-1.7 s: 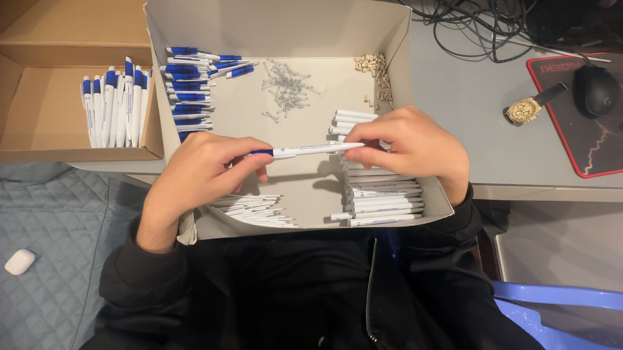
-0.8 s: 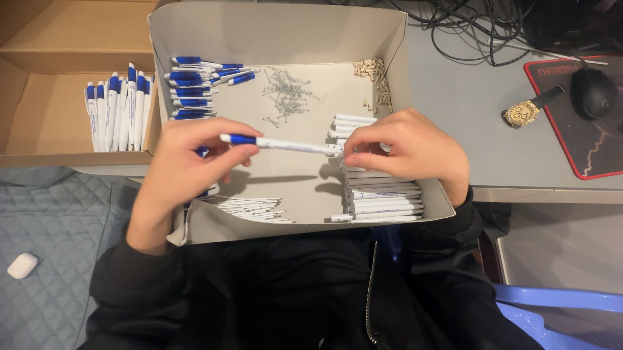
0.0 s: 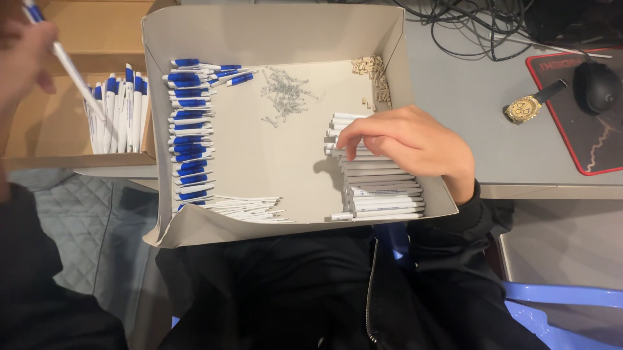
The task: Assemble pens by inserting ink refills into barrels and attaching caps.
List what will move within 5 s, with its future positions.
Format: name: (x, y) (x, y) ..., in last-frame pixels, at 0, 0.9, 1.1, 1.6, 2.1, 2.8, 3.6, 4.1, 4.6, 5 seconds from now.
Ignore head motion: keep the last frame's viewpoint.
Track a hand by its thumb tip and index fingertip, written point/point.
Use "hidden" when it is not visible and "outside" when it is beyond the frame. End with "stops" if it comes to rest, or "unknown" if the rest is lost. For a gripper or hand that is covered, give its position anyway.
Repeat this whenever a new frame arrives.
white pen with blue cap: (70, 68) (91, 119) stops
thin white ink refill: hidden hidden hidden hidden (249, 206) (260, 107) (266, 102) (292, 113) (313, 133) (317, 142)
small metal spring: hidden hidden hidden hidden hidden hidden (270, 104) (308, 118) (324, 135) (338, 149)
left hand: (52, 25)/(38, 41) (122, 62)/(106, 41) (151, 47)/(142, 50) (238, 217)/(230, 198) (234, 205)/(228, 210) (258, 113)/(254, 113) (261, 105)/(249, 107) (301, 119)/(303, 118) (312, 149)/(315, 144) (317, 154)/(321, 150)
right hand: (375, 137)/(345, 149) (381, 147)/(344, 158) (381, 150)/(344, 158) (387, 150)/(342, 159) (372, 145)/(342, 152) (357, 147)/(344, 153) (356, 150)/(343, 154) (353, 148)/(342, 144) (353, 152)/(353, 158) (357, 153)/(354, 157)

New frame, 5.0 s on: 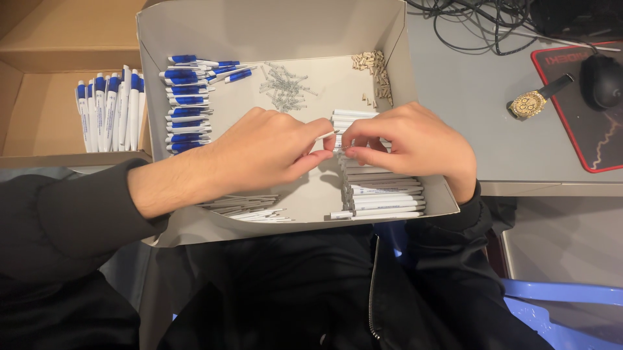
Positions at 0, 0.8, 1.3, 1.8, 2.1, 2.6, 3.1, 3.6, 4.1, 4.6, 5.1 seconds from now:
thin white ink refill: (315, 139) (312, 141) (314, 143) (319, 146) (308, 143) (290, 139) (284, 133) (283, 131) (270, 123) (279, 117) hidden
small metal spring: (337, 147) (330, 137) (330, 141) (338, 144) (346, 142) (305, 139) (298, 133) (298, 130) (289, 122) hidden hidden
white pen barrel: hidden hidden hidden hidden hidden (363, 114) (363, 114) (360, 114) (346, 96) (319, 126) (299, 126)
left hand: (316, 152)/(320, 147) (311, 144)/(299, 147) (311, 147)/(297, 151) (317, 150)/(323, 133) (307, 154)/(320, 150) (289, 140)/(277, 145) (281, 128)/(256, 136) (279, 130)/(270, 126) (270, 122)/(265, 119) (277, 118)/(268, 120) (279, 125)/(269, 113)
right hand: (356, 150)/(354, 154) (363, 132)/(360, 147) (361, 134)/(361, 150) (359, 141)/(359, 153) (358, 141)/(358, 153) (361, 130)/(357, 140) (357, 105)/(358, 108) (365, 106)/(368, 117) (350, 102)/(353, 94) (333, 129)/(334, 122) (322, 92)/(322, 94)

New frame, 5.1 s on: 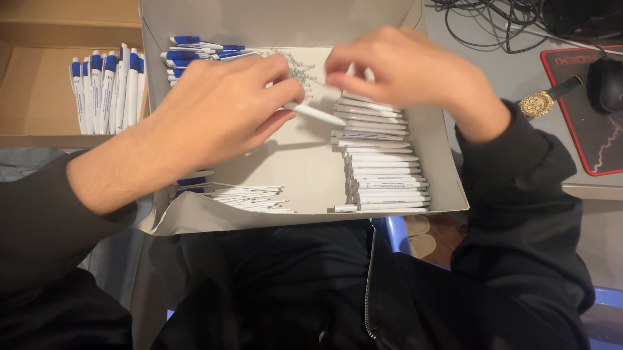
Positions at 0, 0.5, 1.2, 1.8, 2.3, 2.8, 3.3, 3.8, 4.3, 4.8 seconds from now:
white pen barrel: (313, 113) (292, 121) (298, 125) (309, 123) (313, 122) (312, 121) (312, 124) (312, 125) (315, 121) (312, 119)
small beige click piece: hidden hidden hidden hidden (351, 63) (330, 97) (317, 106) hidden hidden hidden
left hand: (288, 112)/(280, 98) (278, 111)/(273, 108) (293, 118)/(282, 111) (294, 113)/(297, 115) (310, 113)/(324, 108) (314, 112)/(313, 112) (312, 112)/(316, 115) (315, 116)/(313, 118) (244, 81)/(241, 75) (193, 68)/(193, 80)
right hand: (334, 80)/(334, 82) (380, 74)/(378, 82) (379, 73)/(379, 85) (374, 72)/(376, 73) (370, 69)/(368, 69) (342, 99)/(338, 93) (325, 103)/(317, 105) (321, 106)/(318, 107) (323, 105)/(318, 100) (317, 111)/(313, 95)

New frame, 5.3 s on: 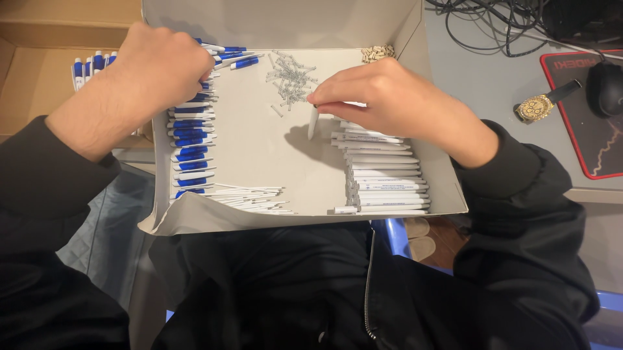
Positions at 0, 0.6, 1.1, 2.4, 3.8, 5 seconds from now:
white pen barrel: (313, 122) (314, 120) (314, 122) (330, 102) (324, 122) (317, 121)
blue pen cap with white clip: hidden (206, 81) (256, 87) (284, 97) (268, 129) (264, 126)
left hand: (181, 76)/(191, 86) (197, 77)/(196, 81) (256, 92)/(253, 83) (288, 100)/(283, 91) (280, 140)/(279, 126) (274, 134)/(276, 125)
right hand: (321, 110)/(313, 103) (321, 111)/(307, 103) (324, 113)/(315, 110) (321, 110)/(319, 109) (357, 126)/(349, 117) (352, 118)/(350, 130)

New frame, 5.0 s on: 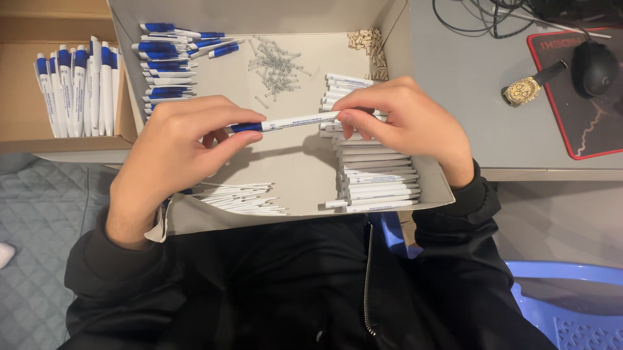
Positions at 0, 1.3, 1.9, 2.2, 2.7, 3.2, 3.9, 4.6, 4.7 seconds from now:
left hand: (258, 135)/(261, 125) (260, 139)/(255, 129) (260, 139)/(256, 130) (259, 140)/(253, 129) (258, 137)/(257, 130) (260, 141)/(252, 129) (260, 140)/(253, 128) (259, 135)/(255, 131) (258, 135)/(257, 139)
right hand: (339, 115)/(339, 127) (343, 113)/(347, 134) (338, 126)/(351, 143) (340, 124)/(348, 143) (338, 126)/(345, 139) (342, 121)/(349, 147) (338, 131)/(360, 150) (338, 138)/(341, 141) (337, 137)/(353, 149)

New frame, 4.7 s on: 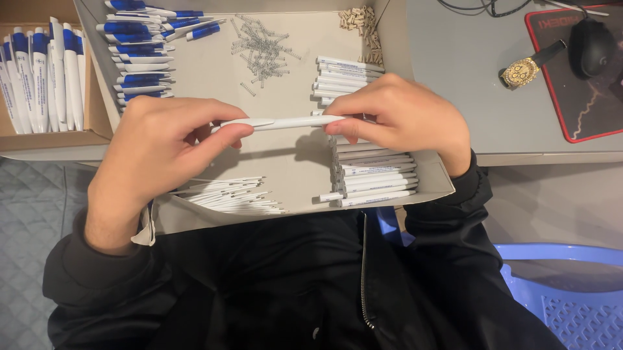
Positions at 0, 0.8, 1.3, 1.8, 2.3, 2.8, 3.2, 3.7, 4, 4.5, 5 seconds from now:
white pen barrel: (296, 122) (125, 80) (74, 89) outside stops
blue pen cap with white clip: (235, 124) (4, 43) hidden hidden hidden hidden hidden hidden hidden hidden hidden
left hand: (245, 127)/(244, 131) (4, 69)/(23, 35) unknown
right hand: (331, 128)/(348, 140) (334, 134)/(331, 134) (334, 134)/(331, 136) (330, 135)/(329, 136) (332, 134)/(328, 136) (328, 112)/(328, 115) (305, 95)/(311, 95) (308, 100)/(313, 99) (312, 103)/(317, 103) (329, 95)/(328, 98) (342, 117)/(343, 116)

